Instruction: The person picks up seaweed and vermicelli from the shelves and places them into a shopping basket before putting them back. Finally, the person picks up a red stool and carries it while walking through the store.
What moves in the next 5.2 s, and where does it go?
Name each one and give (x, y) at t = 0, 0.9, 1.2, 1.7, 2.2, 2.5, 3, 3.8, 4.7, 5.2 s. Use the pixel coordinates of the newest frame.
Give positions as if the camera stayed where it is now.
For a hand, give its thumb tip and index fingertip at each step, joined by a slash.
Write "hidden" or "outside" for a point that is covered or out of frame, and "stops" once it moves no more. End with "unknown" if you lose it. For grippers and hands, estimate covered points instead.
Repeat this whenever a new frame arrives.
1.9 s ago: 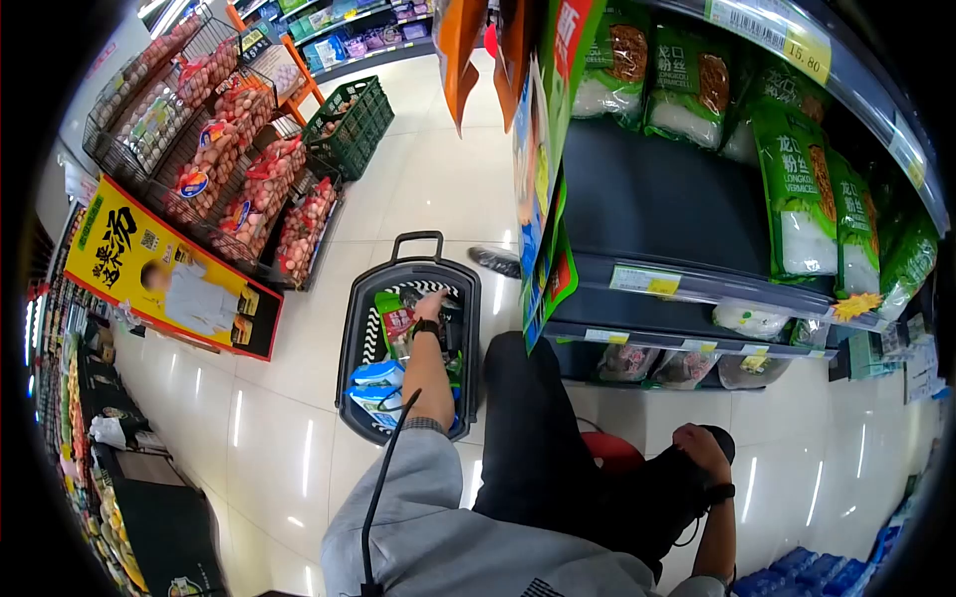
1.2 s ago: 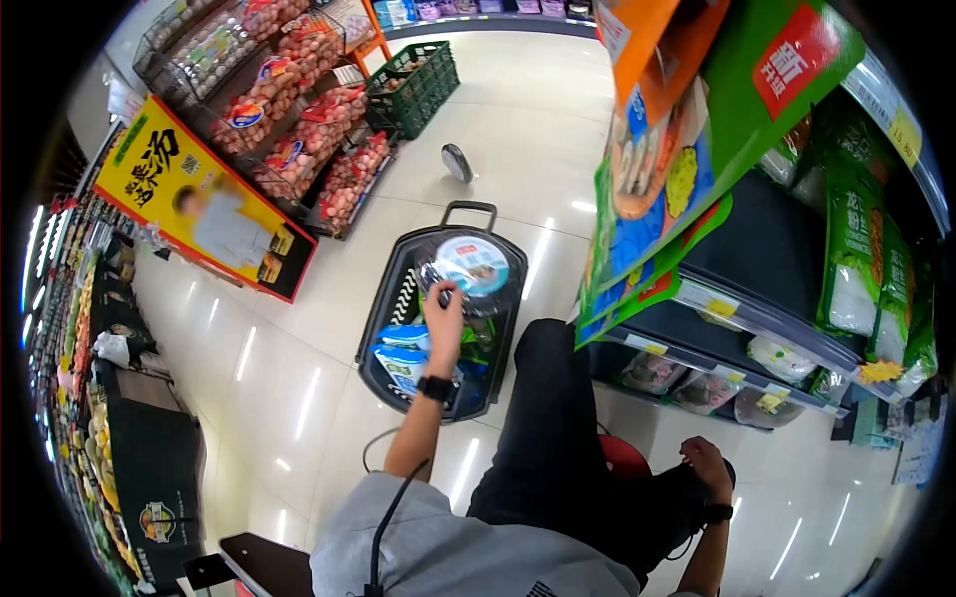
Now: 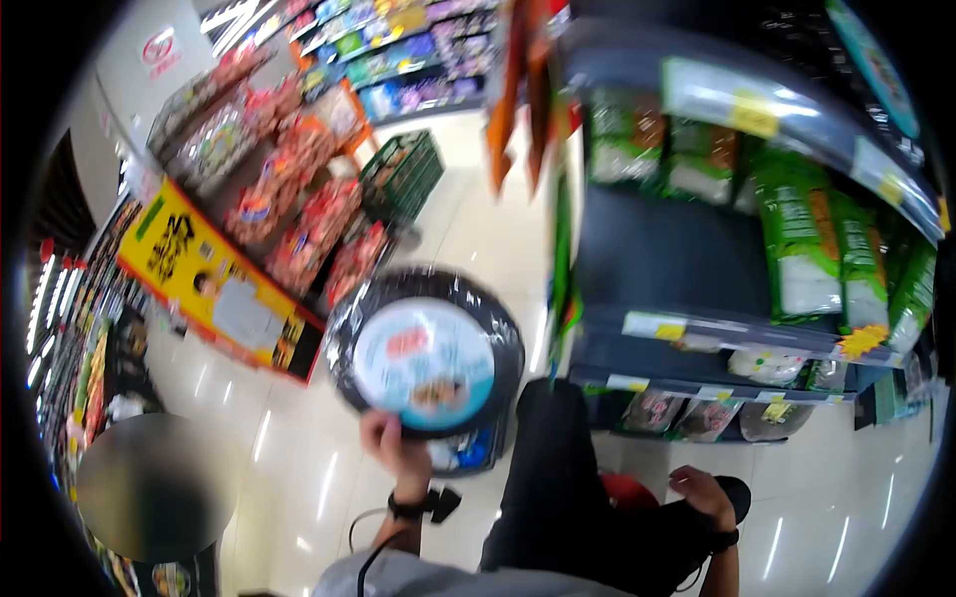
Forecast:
round seaweed pack with teal label: (426, 352) hidden hidden hidden outside outside (676, 14) hidden (665, 62) (665, 62)
red stool: (627, 493) (627, 493) (627, 493) (627, 493) (627, 493) (627, 493) (627, 493) (627, 493) (616, 529) (607, 555)

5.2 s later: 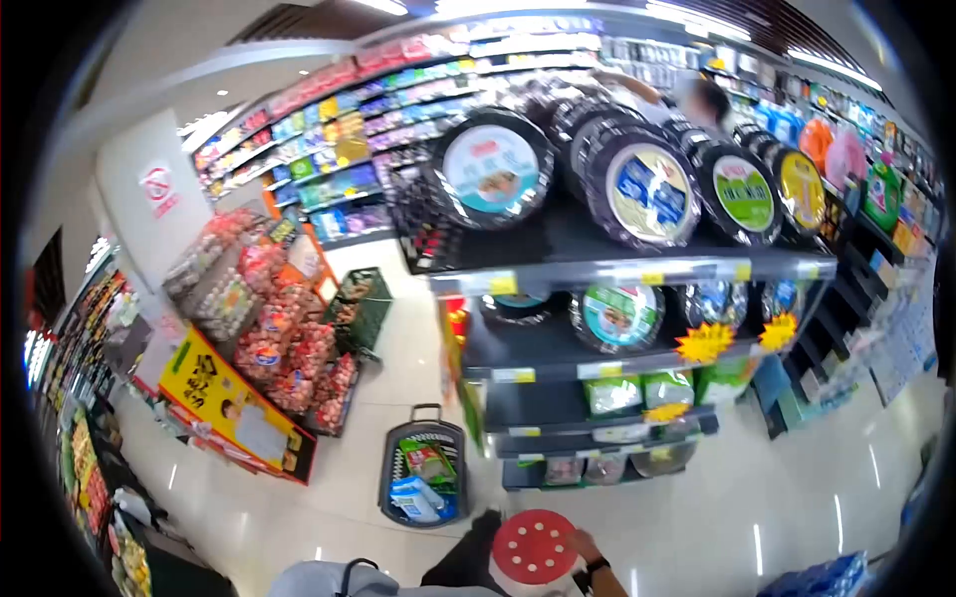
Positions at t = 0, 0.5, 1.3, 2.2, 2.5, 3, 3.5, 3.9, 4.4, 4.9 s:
round seaweed pack with teal label: (370, 360) (370, 360) (370, 360) (370, 360) (370, 360) (370, 360) (369, 360) (371, 318) (356, 292) (391, 361)
left hand: (397, 561)/(396, 567) outside (297, 546)/(302, 550) (329, 352)/(331, 357) (346, 331)/(347, 336) (364, 344)/(365, 349) (368, 354)/(369, 356) (368, 316)/(369, 314) (357, 292)/(358, 290) (379, 353)/(383, 353)
right hand: (563, 537)/(564, 535) outside (392, 488)/(396, 491) (365, 428)/(364, 434) (380, 399)/(377, 402) (371, 356)/(370, 361) (392, 335)/(389, 339) (353, 324)/(348, 331) (296, 380)/(299, 381) (283, 440)/(288, 440)

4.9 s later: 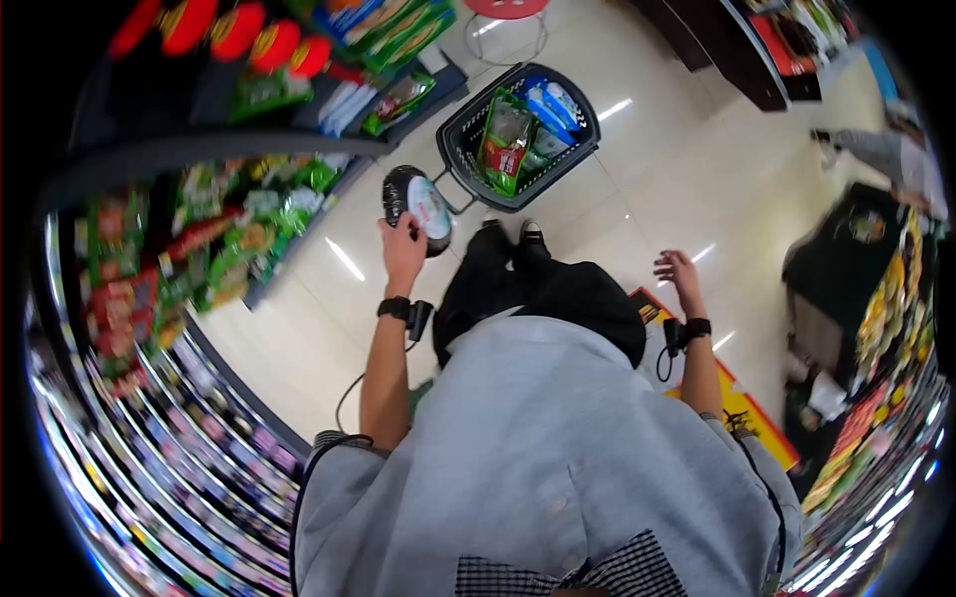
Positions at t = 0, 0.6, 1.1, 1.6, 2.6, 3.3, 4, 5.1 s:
round seaweed pack with teal label: (417, 210) (445, 200) (641, 35) outside hidden hidden hidden hidden
left hand: (420, 229)/(414, 222) (456, 182)/(446, 186) (648, 42)/(641, 36) (529, 117)/(528, 126) unknown
right hand: (671, 249)/(661, 250) (645, 329)/(640, 333) (789, 136)/(784, 138) (747, 35)/(744, 40) unknown

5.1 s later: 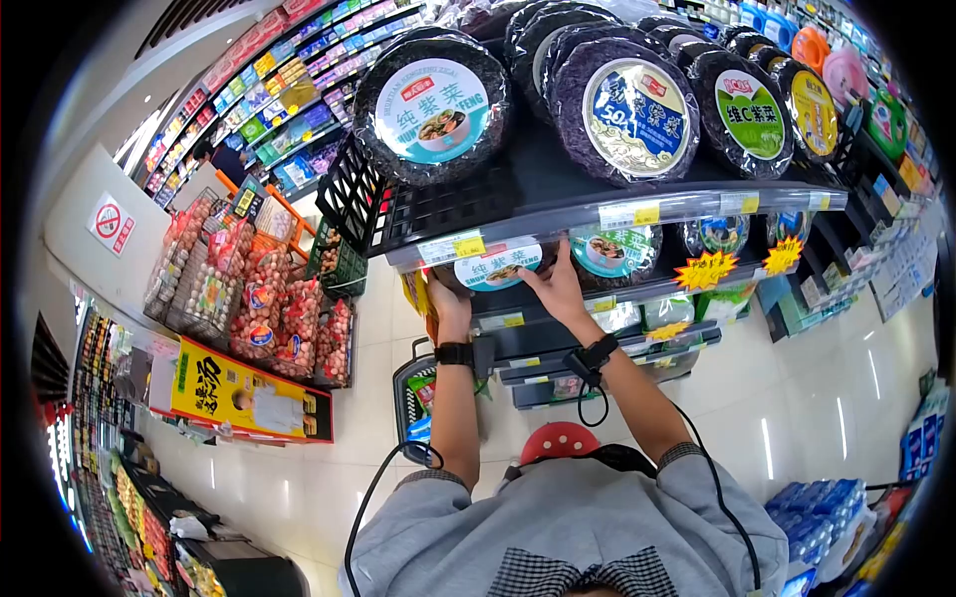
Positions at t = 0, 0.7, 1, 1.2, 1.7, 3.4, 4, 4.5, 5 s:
left hand: (428, 265)/(442, 249) (466, 263)/(447, 257) (486, 319)/(480, 310) (516, 376)/(520, 379) (526, 433)/(525, 434) (557, 419)/(557, 422) (515, 417)/(517, 414) (411, 432)/(408, 418) (429, 448)/(426, 433)
right hand: (525, 267)/(557, 229) (518, 300)/(524, 278) (525, 329)/(529, 323) (540, 363)/(543, 362) (580, 405)/(582, 403) (559, 438)/(557, 427) (566, 422)/(573, 419) (583, 410)/(583, 413) (607, 412)/(606, 416)

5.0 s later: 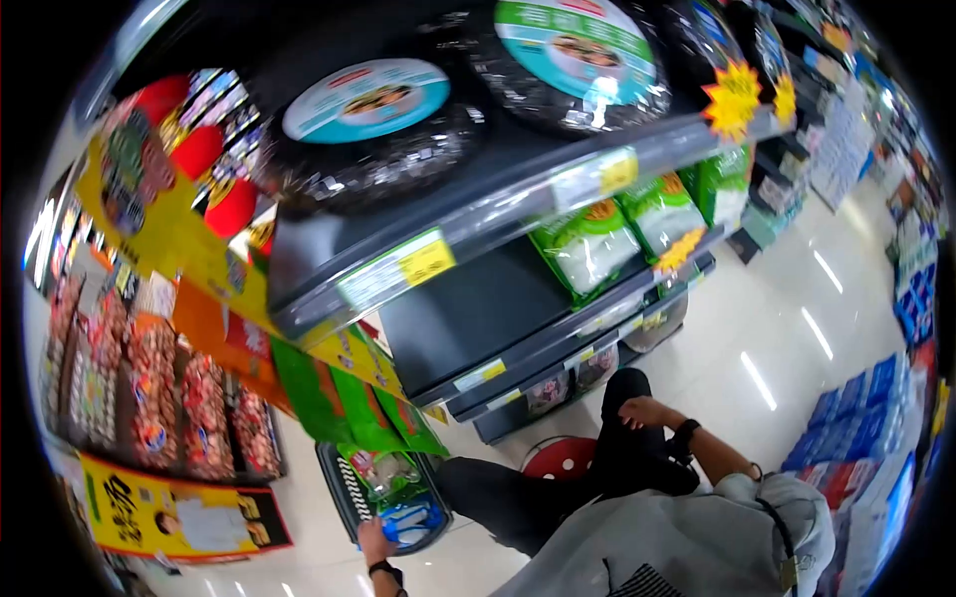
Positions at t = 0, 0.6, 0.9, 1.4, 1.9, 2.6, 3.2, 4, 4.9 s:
blue and white vermicelli packs: (406, 521) (423, 526) (505, 481) (548, 440) (561, 429) (548, 363) (553, 351) (562, 348) (549, 358)
left hand: (394, 538)/(381, 519) (425, 550)/(398, 533) (506, 493)/(470, 468) (547, 415)/(523, 397) (503, 412)/(499, 402) (551, 371)/(526, 356) (558, 354)/(548, 343) (551, 365)/(527, 353) (446, 520)/(439, 517)
right hand: (622, 407)/(621, 413) (590, 447)/(584, 426) (558, 486)/(531, 434) (564, 450)/(551, 394) (576, 421)/(566, 399) (559, 365)/(557, 333) (562, 351)/(565, 329) (576, 363)/(587, 328) (634, 396)/(632, 398)

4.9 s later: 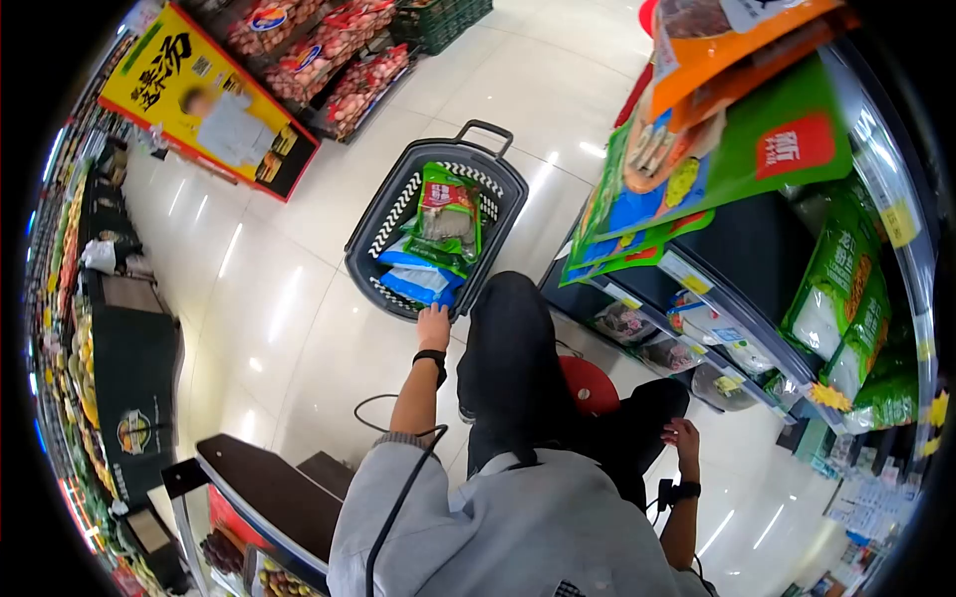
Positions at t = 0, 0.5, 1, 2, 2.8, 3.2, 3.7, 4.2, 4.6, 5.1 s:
green sweet potato vermicelli bag: (447, 215) (447, 215) (450, 251) (452, 277) (472, 380) (508, 393) (526, 390) (624, 400) (709, 407) (698, 416)
left hand: (444, 316)/(442, 307) (439, 347)/(438, 338) (424, 284)/(407, 276) (414, 288)/(413, 286) (365, 424)/(368, 409) (403, 410)/(403, 398) (452, 400)/(445, 382) (514, 391)/(517, 374) (596, 385)/(606, 368) (615, 378)/(620, 360)
right hand: (677, 417)/(673, 416) (675, 431)/(671, 429) (676, 443)/(670, 440) (686, 430)/(681, 424) (533, 353)/(515, 335) (568, 397)/(564, 367) (591, 392)/(585, 371) (666, 433)/(672, 401) (741, 453)/(752, 422) (749, 450)/(758, 425)

